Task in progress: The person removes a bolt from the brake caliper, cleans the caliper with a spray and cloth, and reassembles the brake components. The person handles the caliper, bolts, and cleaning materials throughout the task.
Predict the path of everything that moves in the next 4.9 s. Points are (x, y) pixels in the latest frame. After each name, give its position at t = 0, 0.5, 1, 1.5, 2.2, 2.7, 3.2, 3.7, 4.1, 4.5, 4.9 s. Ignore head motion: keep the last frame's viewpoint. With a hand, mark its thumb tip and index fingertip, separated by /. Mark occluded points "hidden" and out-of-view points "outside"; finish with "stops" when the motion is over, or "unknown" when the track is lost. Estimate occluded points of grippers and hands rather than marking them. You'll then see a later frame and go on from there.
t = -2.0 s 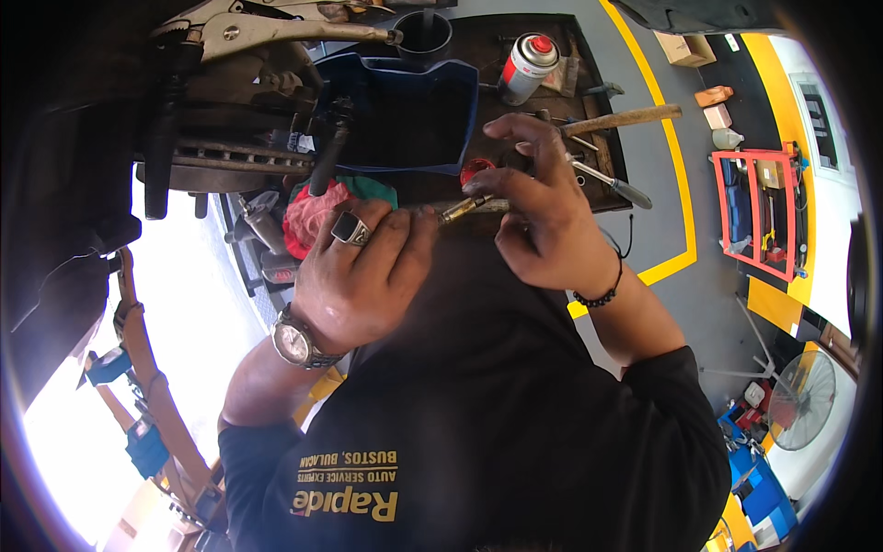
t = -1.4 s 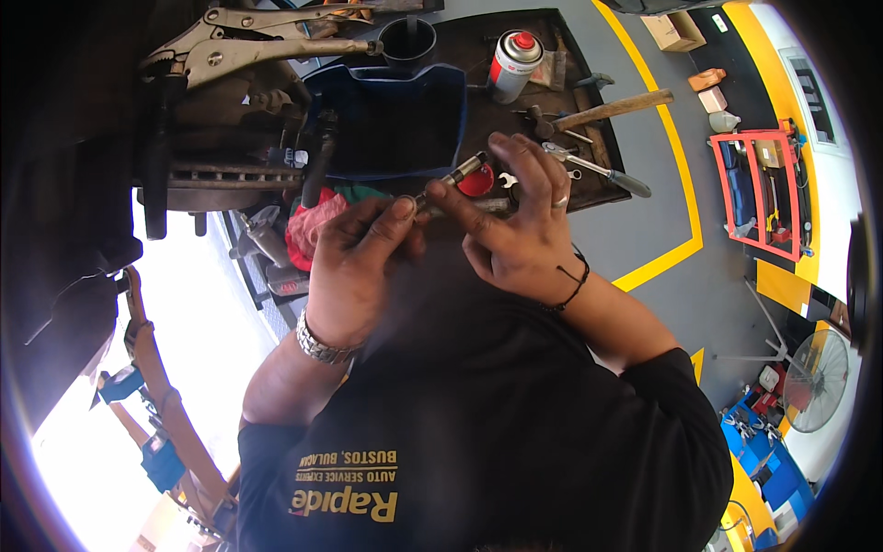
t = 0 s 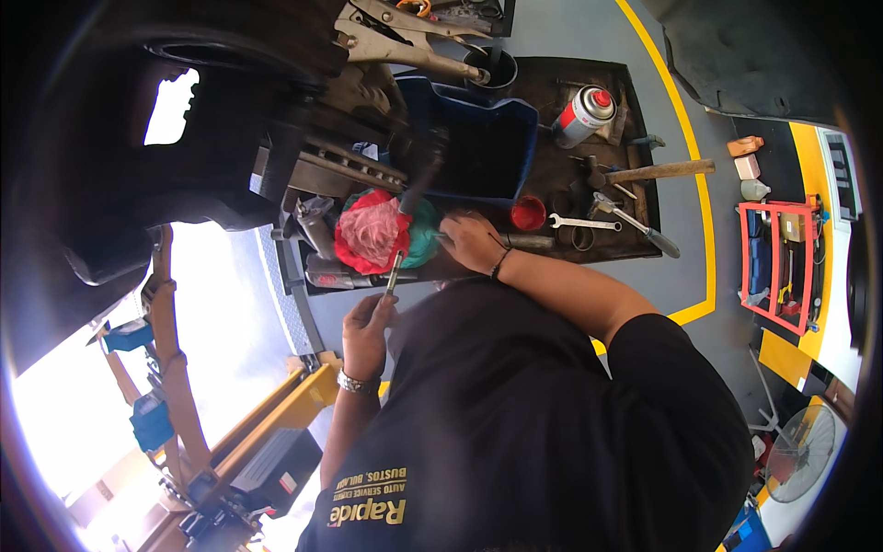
metal caliper slide pin with black bushing: (393, 275) (386, 265) (415, 262) (449, 286) (532, 208) (515, 136) (563, 161) (550, 173) (556, 168) (575, 155) (543, 165)
left hand: (384, 296)/(393, 300) (373, 293)/(374, 288) (391, 297)/(393, 285) (451, 309)/(441, 280) (527, 241)/(515, 204) (506, 235)/(523, 184) (452, 101)/(451, 73) (443, 109)/(470, 61) (438, 111)/(452, 59) (467, 262)/(450, 248) (355, 221)/(342, 200)
right hand: (442, 239)/(444, 231) (441, 243)/(446, 236) (440, 242)/(451, 233) (457, 269)/(439, 233) (547, 219)/(529, 209) (537, 158)/(522, 158) (580, 181)/(567, 175) (569, 191)/(557, 187) (574, 188)/(564, 182) (592, 175)/(582, 171) (564, 185)/(553, 179)

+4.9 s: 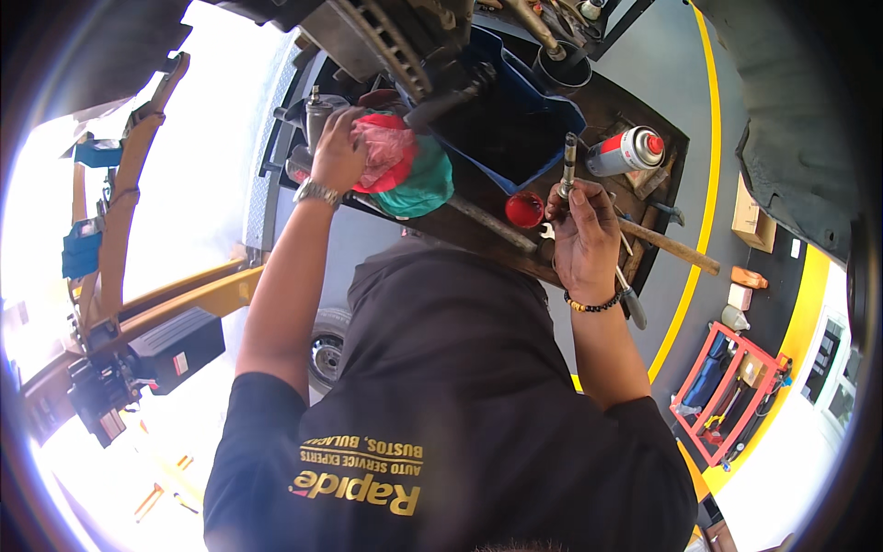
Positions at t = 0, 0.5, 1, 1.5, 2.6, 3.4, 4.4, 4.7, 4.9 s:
metal caliper slide pin with black bushing: (568, 167) (539, 215) (556, 190) (534, 81) (512, 85) (524, 65) (512, 59) (508, 67) (509, 75)
left hand: (360, 133)/(358, 109) (384, 96)/(375, 91) (325, 89)/(315, 71) (329, 165)/(314, 155) (313, 184)/(296, 174) (363, 126)/(469, 103) (355, 139)/(476, 80) (356, 145)/(474, 89) (352, 147)/(472, 89)
right hand: (578, 196)/(571, 186) (552, 240)/(549, 230) (569, 215)/(564, 205) (570, 96)/(570, 88) (552, 65)/(550, 49) (568, 57)/(569, 45) (546, 42)/(543, 34) (530, 36)/(540, 37) (520, 35)/(532, 43)

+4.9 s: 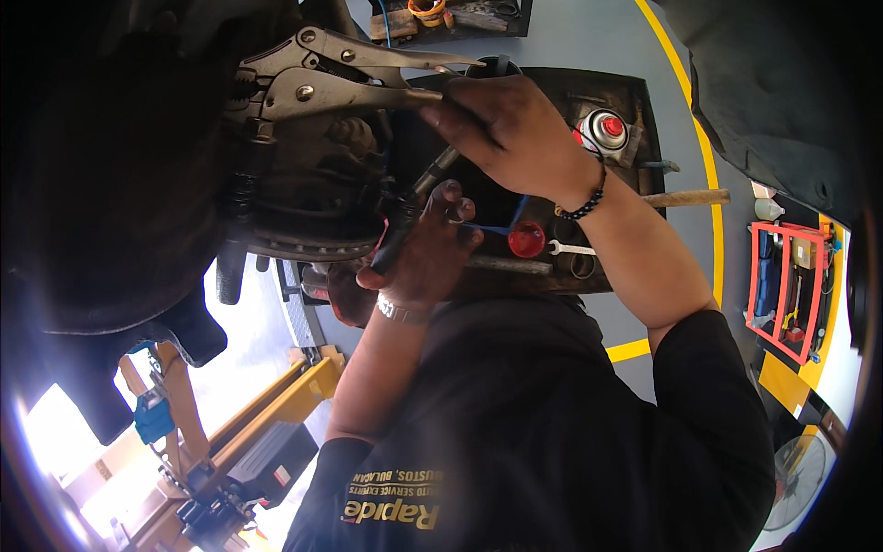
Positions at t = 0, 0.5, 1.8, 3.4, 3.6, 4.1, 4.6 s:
left hand: (344, 294)/(414, 190) (343, 290)/(413, 189) (378, 211)/(449, 154) (420, 149)/(492, 147) (428, 139)/(498, 141) (429, 145)/(491, 156) (432, 140)/(487, 161)
right hand: (423, 125)/(442, 116) (422, 120)/(449, 125) (387, 274)/(454, 143) (416, 225)/(469, 122) (426, 221)/(473, 123) (403, 236)/(453, 147) (408, 234)/(457, 141)

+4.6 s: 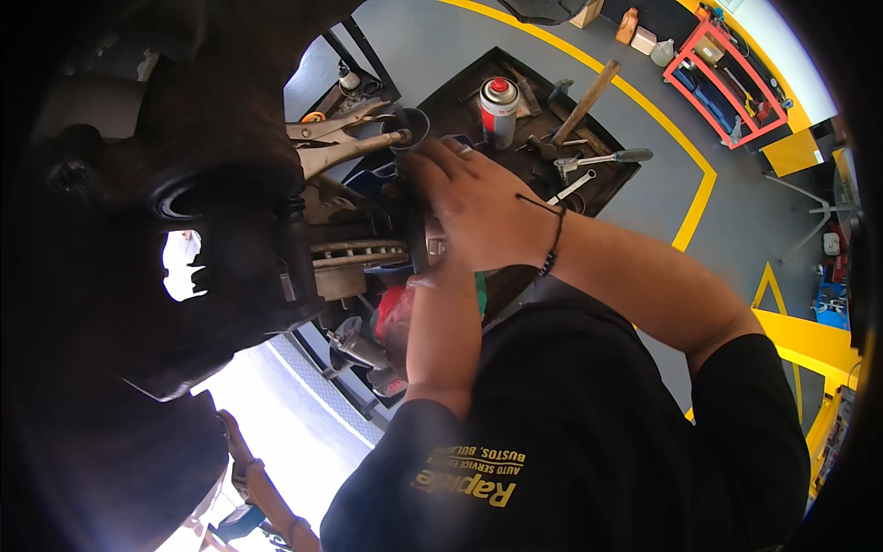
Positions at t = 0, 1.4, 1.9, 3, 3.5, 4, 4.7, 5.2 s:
metal caliper slide pin with black bushing: hidden hidden (418, 183) (406, 175) (405, 174) (402, 173) (407, 174) (417, 88)
left hand: (393, 186)/(440, 172) (455, 212)/(480, 215) (485, 290)/(481, 290) (518, 375)/(510, 375) (508, 393)/(502, 392) (509, 378)/(497, 382) (418, 264)/(441, 254) (414, 262)/(432, 256)
right hand: (425, 254)/(408, 158) (400, 190)/(407, 190) (395, 181)/(415, 181) (383, 159)/(404, 159) (380, 158)/(406, 153) (375, 162)/(406, 156) (380, 145)/(405, 147) (406, 51)/(427, 57)

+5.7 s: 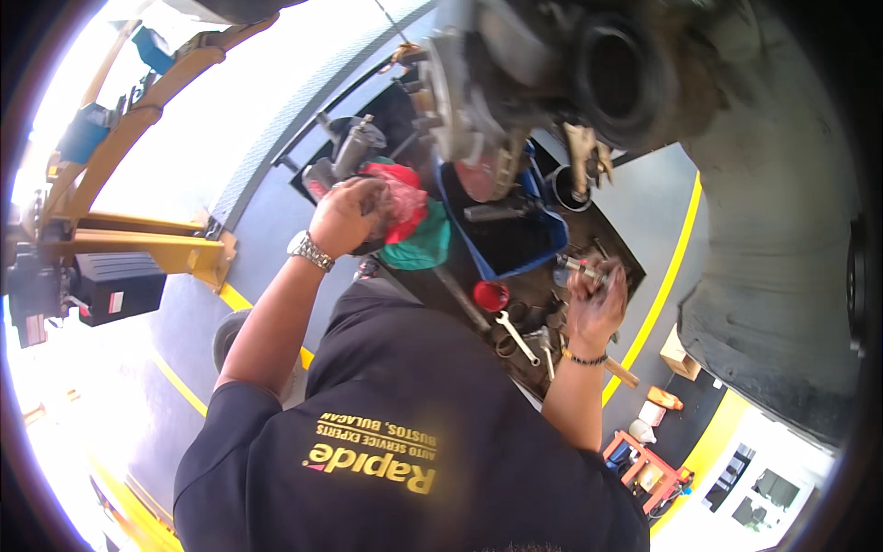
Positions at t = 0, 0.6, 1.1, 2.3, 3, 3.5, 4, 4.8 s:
metal caliper slide pin with black bushing: (581, 269) (432, 220) (430, 225) hidden hidden hidden (402, 226) (402, 226)
plain metal caliper slide pin: hidden hidden hidden (346, 188) hidden hidden (213, 166) (298, 145)
dirty brown rag: (373, 228) (373, 228) (373, 228) (357, 221) (352, 231) (353, 204) (369, 134) (356, 126)
left hand: (393, 211)/(390, 192) (351, 214)/(352, 203) (405, 81)/(411, 73) (328, 205)/(331, 193) (338, 210)/(339, 194) (314, 215)/(307, 194) (185, 186)/(189, 178) (297, 147)/(298, 144)
right hand: (619, 270)/(598, 275) (428, 234)/(429, 235) (415, 243)/(433, 233) (384, 193)/(383, 186) (344, 212)/(351, 204) (352, 207)/(349, 183) (385, 155)/(390, 121) (328, 127)/(337, 109)

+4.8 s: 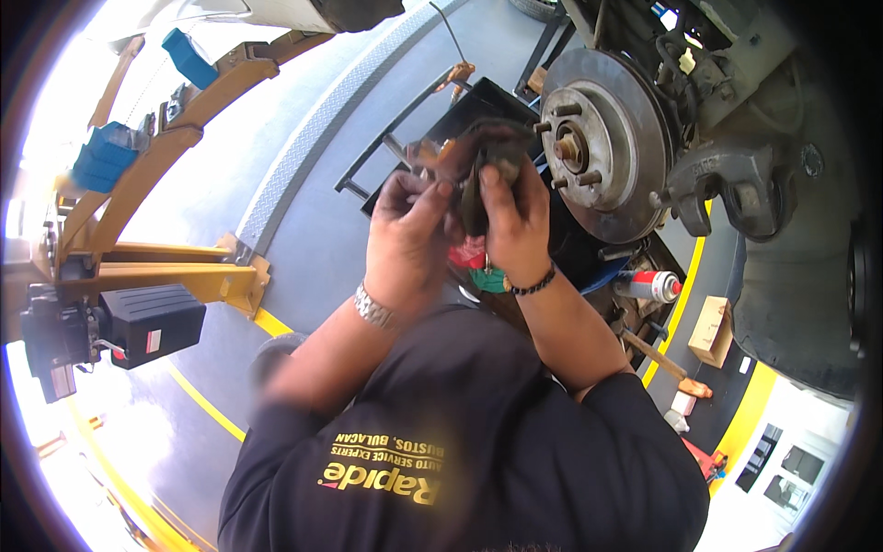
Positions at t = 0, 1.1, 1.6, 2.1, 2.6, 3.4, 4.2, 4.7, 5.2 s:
plain metal caliper slide pin: (439, 182) (490, 222) (565, 286) (646, 234) (627, 216) hidden hidden (624, 229) hidden
dirty brown rag: (483, 163) (492, 205) stops
left hand: (440, 185)/(437, 180) (469, 246)/(469, 244) (538, 318)/(550, 298) (530, 315)/(539, 302) (519, 308)/(529, 295) (515, 312)/(525, 298) (503, 306)/(511, 291) (504, 288)/(513, 274) (507, 296)/(517, 281)
right hand: (485, 169)/(479, 148) (478, 261)/(493, 234) (577, 301)/(589, 285) (681, 238)/(657, 229) (656, 198)/(634, 198) (638, 221)/(612, 219) (633, 214)/(612, 225) (637, 218)/(620, 224) (647, 223)/(620, 230)

